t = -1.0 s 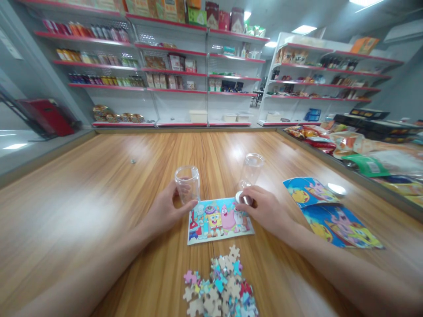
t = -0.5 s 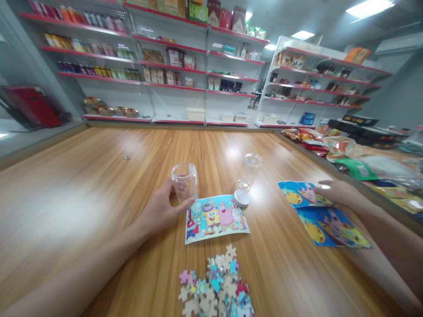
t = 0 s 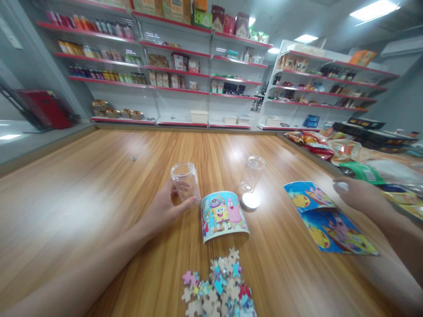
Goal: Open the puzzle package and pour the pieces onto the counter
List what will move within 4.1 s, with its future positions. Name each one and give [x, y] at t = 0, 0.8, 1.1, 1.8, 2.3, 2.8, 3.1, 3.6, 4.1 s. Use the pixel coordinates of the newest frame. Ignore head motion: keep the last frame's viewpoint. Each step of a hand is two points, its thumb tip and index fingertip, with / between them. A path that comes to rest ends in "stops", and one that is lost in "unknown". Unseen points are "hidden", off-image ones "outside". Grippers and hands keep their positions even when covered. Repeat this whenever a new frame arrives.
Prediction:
wide clear plastic jar: [186, 183] [177, 179] [185, 183] [178, 180] [184, 184] [179, 183] [178, 184] [168, 178] [168, 177]
round silver jar lid: [341, 187] [218, 211] [219, 212] [196, 206] [189, 204] [188, 204] [188, 204] [165, 198] [164, 195]
curled SpongeBob picture sheet with white border: [223, 214] [215, 223] [214, 223] [209, 222] [210, 221] [216, 215] [216, 215] [214, 218] [221, 211]
left hand: [193, 198]/[187, 187] [186, 191]/[176, 183] [194, 197]/[185, 179] [189, 192]/[178, 181] [190, 195]/[182, 185] [189, 196]/[181, 183] [189, 195]/[181, 185] [181, 189]/[170, 180] [181, 188]/[168, 181]
right hand: [334, 183]/[334, 180] [217, 220]/[215, 212] [217, 222]/[218, 214] [203, 212]/[200, 212] [204, 214]/[196, 216] [264, 165]/[269, 154] [264, 200]/[279, 203] [224, 230]/[225, 225] [252, 176]/[256, 187]

